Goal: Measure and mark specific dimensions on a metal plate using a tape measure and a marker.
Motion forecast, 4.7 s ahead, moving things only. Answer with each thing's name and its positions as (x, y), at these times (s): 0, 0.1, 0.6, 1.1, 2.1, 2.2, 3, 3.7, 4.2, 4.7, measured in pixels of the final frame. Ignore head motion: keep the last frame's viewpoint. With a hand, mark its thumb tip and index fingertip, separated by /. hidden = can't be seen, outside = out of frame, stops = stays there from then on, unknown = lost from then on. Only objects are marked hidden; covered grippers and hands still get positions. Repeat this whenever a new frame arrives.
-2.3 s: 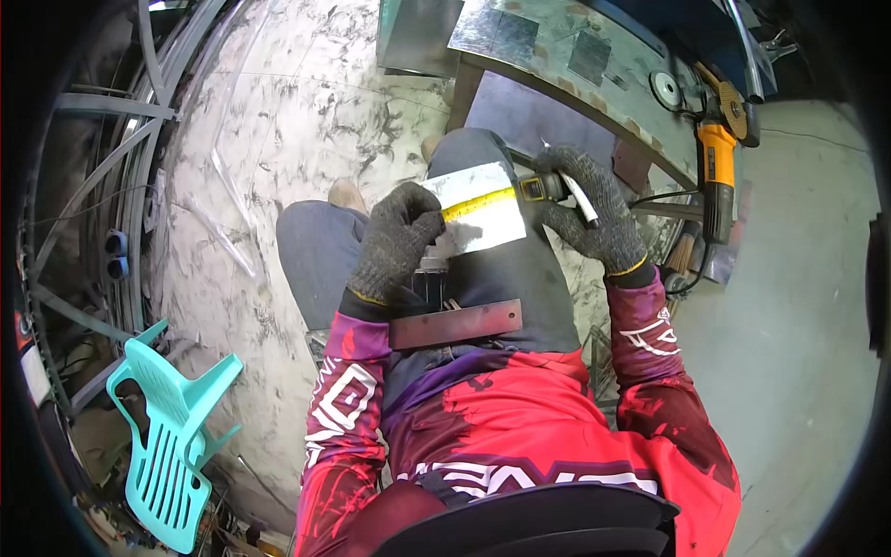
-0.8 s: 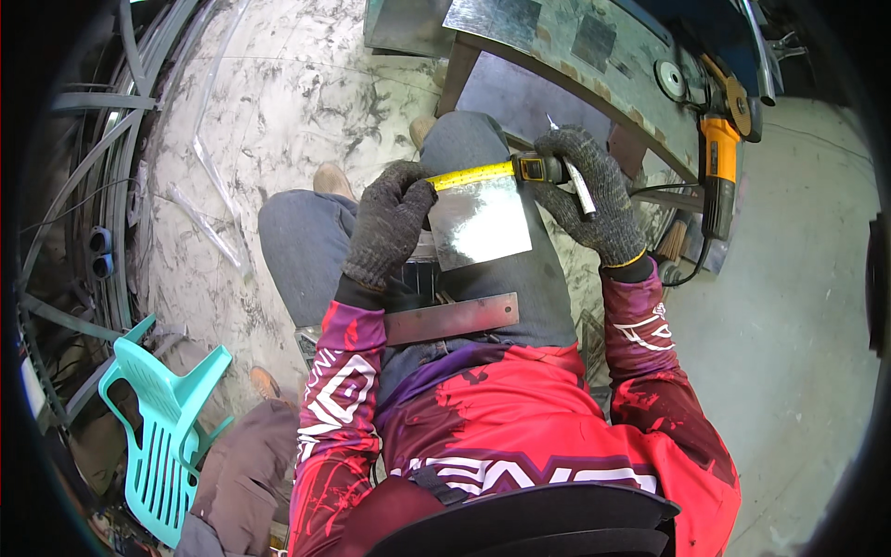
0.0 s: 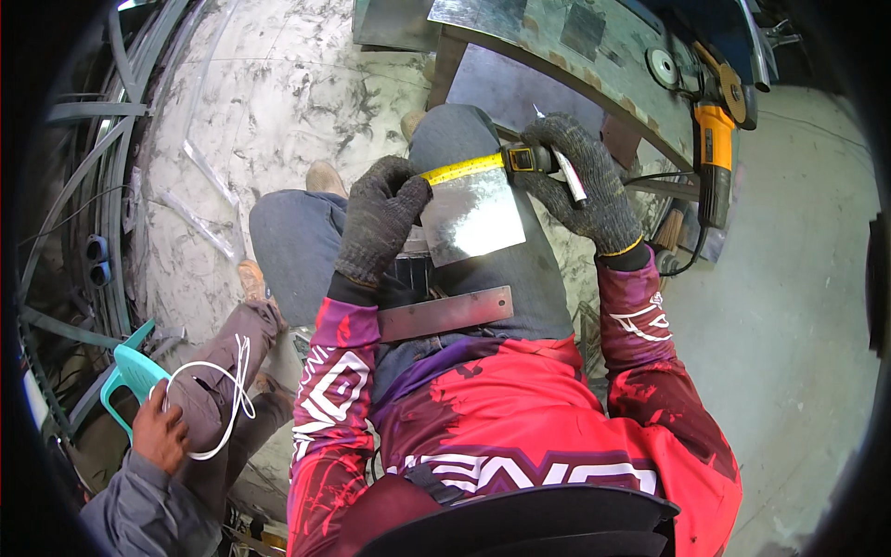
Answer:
square shiny metal plate: (469, 216) (469, 215) (470, 216) (469, 217) (460, 219) (452, 221) stops
white marker pen: (565, 167) (565, 166) (565, 167) (567, 160) (527, 224) (514, 221) (504, 221) stops
right hand: (521, 180)/(532, 134) (523, 178)/(533, 132) (526, 175)/(532, 138) (527, 174)/(533, 135) (486, 206)/(497, 182) (476, 207)/(487, 187) (464, 211)/(474, 198) stops

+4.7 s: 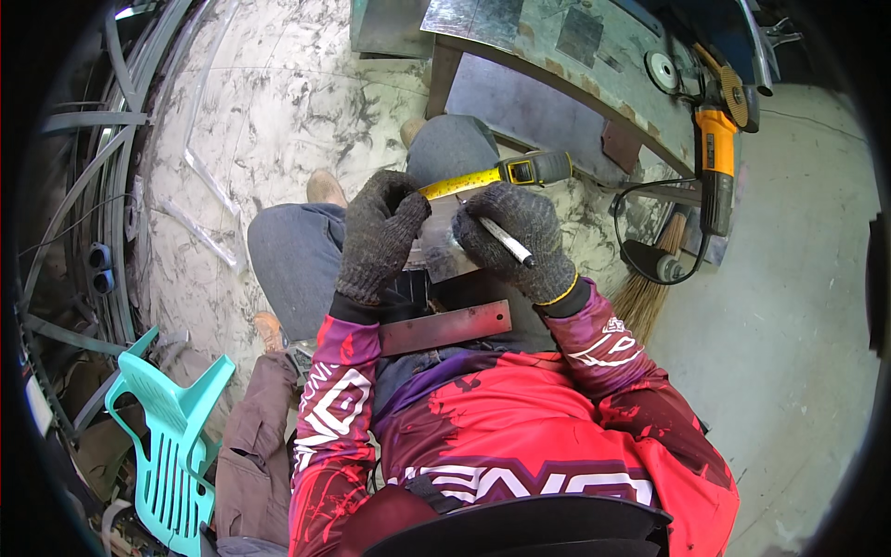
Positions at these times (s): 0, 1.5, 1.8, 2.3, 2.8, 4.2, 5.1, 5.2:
square shiny metal plate: (445, 237) (460, 240) (461, 240) (458, 235) (461, 229) (467, 221) (462, 212) (461, 214)
yellow and black tape measure: (535, 168) (515, 178) (513, 178) (510, 172) (517, 167) (618, 73) (630, 68) (630, 68)
white marker pen: (498, 234) (547, 198) (546, 199) (544, 193) (546, 190) (649, 60) (746, 167) (743, 168)
left hand: (419, 198)/(418, 189) (409, 204)/(407, 201) (410, 205)/(408, 202) (410, 202)/(411, 197) (415, 203)/(409, 182) (425, 209)/(415, 176) stops
right hand: (466, 223)/(470, 212) (510, 187)/(514, 152) (513, 188)/(516, 156) (509, 182)/(516, 153) (507, 176)/(521, 145) (631, 45)/(638, 26) (730, 136)/(741, 121) (729, 134)/(740, 119)

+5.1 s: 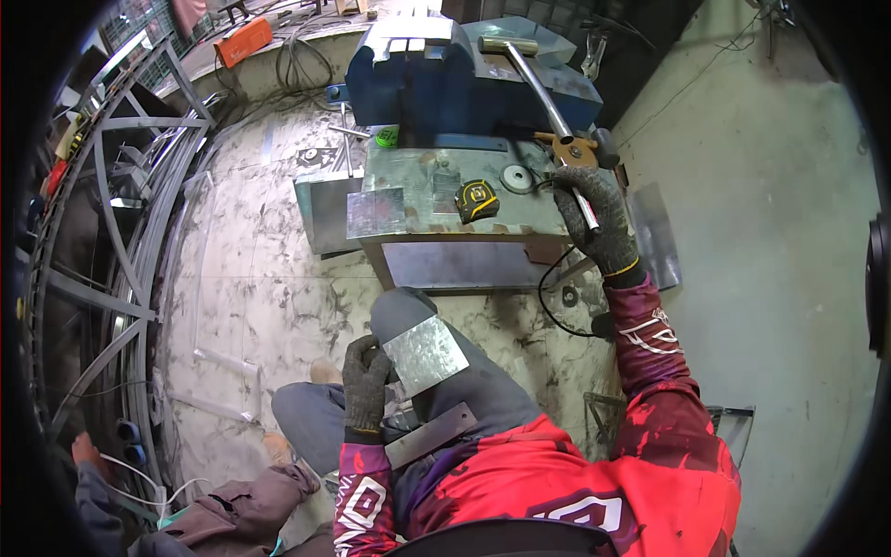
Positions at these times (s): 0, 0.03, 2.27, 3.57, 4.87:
square shiny metal plate: (425, 356) (424, 358) (446, 316) (418, 334) (424, 336)
white marker pen: (583, 205) (581, 207) hidden (436, 302) (439, 309)
steel try square with dark handle: (426, 439) (426, 439) (440, 343) (423, 352) (427, 351)
left hand: (386, 357)/(378, 341) (386, 357)/(378, 341) (423, 372)/(418, 356) (401, 361)/(404, 353) (405, 356)/(408, 352)
right hand: (560, 194)/(559, 178) (558, 193)/(557, 178) (536, 291)/(520, 286) (436, 312)/(420, 282) (429, 323)/(419, 290)

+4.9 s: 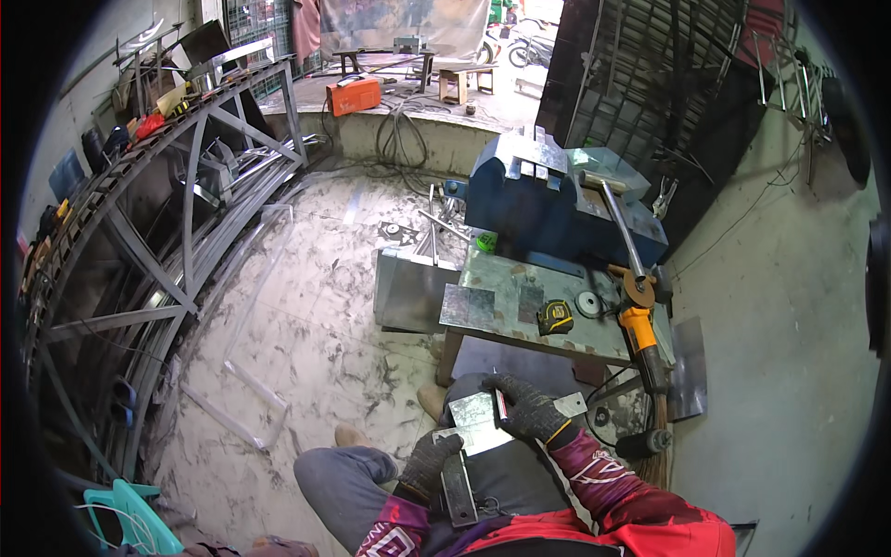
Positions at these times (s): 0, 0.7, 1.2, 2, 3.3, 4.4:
white marker pen: (500, 402) (501, 414) (506, 422) (514, 411) (514, 388) (509, 393)
steel try square with dark handle: (477, 437) (460, 443) (459, 455) (458, 448) (477, 440) (477, 443)
right hand: (488, 413)/(486, 382) (501, 441)/(489, 394) (499, 442)/(489, 400) (508, 434)/(500, 389) (499, 385)/(492, 369) (496, 389)/(488, 374)

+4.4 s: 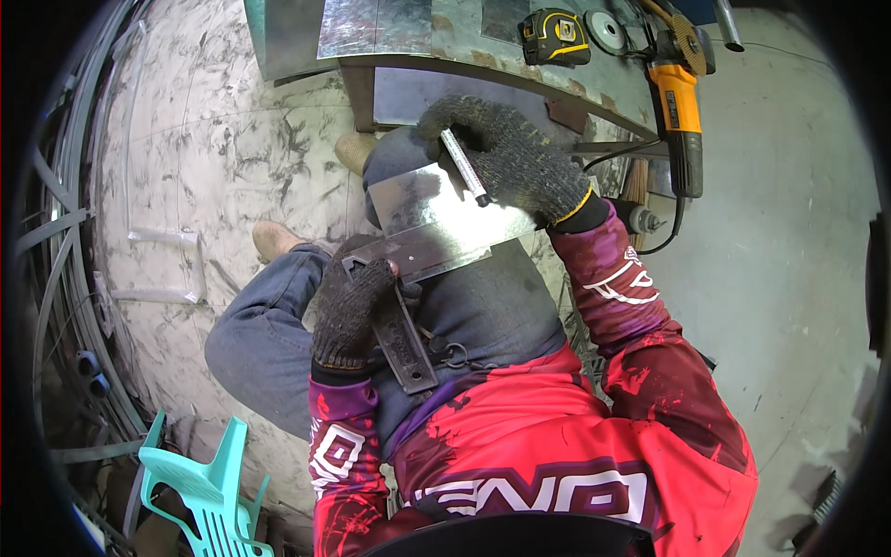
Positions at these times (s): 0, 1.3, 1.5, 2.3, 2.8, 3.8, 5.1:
white marker pen: (462, 164) (462, 160) (462, 160) (474, 149) (534, 121) (472, 165) (442, 203)
right hand: (437, 158)/(420, 132) (447, 169)/(429, 133) (444, 168)/(427, 134) (445, 151)/(432, 114) (487, 180)/(477, 121) (443, 195)/(430, 168) (428, 227)/(409, 206)

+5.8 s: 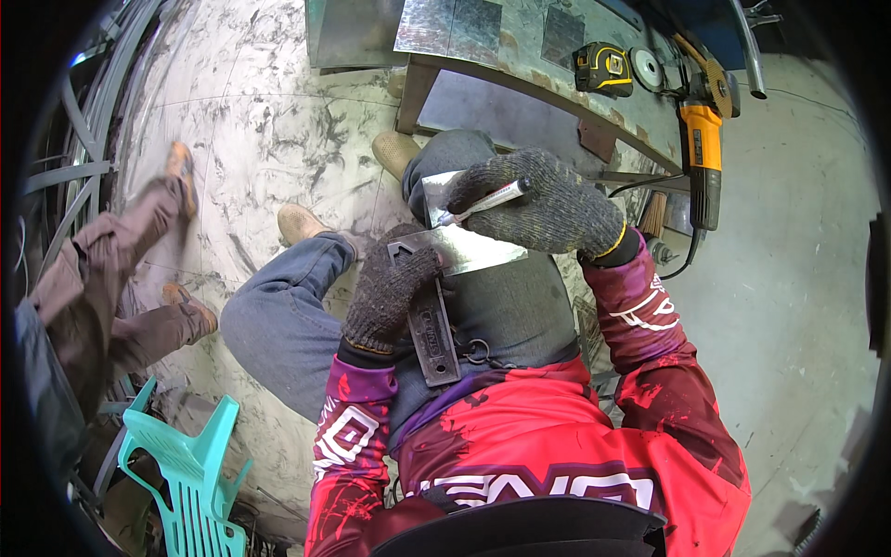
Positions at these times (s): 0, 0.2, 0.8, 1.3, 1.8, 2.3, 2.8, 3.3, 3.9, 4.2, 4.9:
square shiny metal plate: (469, 226) (471, 226) (472, 217) (472, 214) (472, 215) (474, 221) (472, 225) (472, 215) (471, 202) (459, 202) (519, 214)
white marker pen: (486, 202) (493, 199) (535, 188) (559, 185) (581, 180) (507, 201) (493, 206) (546, 192) (533, 152) (498, 147) (535, 104)
steel try square with dark handle: (451, 246) (454, 246) (461, 247) (461, 245) (462, 245) (456, 247) (452, 248) (456, 246) (473, 274) (482, 303) (514, 303)
left hand: (433, 254)/(434, 243) (435, 254)/(436, 242) (434, 252)/(434, 243) (434, 255)/(432, 244) (432, 253)/(429, 239) (435, 252)/(434, 243) (432, 254)/(433, 243) (431, 251)/(431, 242) (432, 260)/(428, 252) (449, 271)/(440, 262) (394, 211)/(376, 176)
right hand: (472, 221)/(458, 201) (477, 225)/(465, 200) (515, 218)/(500, 192) (544, 213)/(529, 184) (570, 200)/(560, 179) (494, 224)/(476, 203) (480, 229)/(464, 209) (532, 217)/(517, 192) (518, 177)/(508, 144) (493, 169)/(479, 131) (540, 143)/(497, 105)

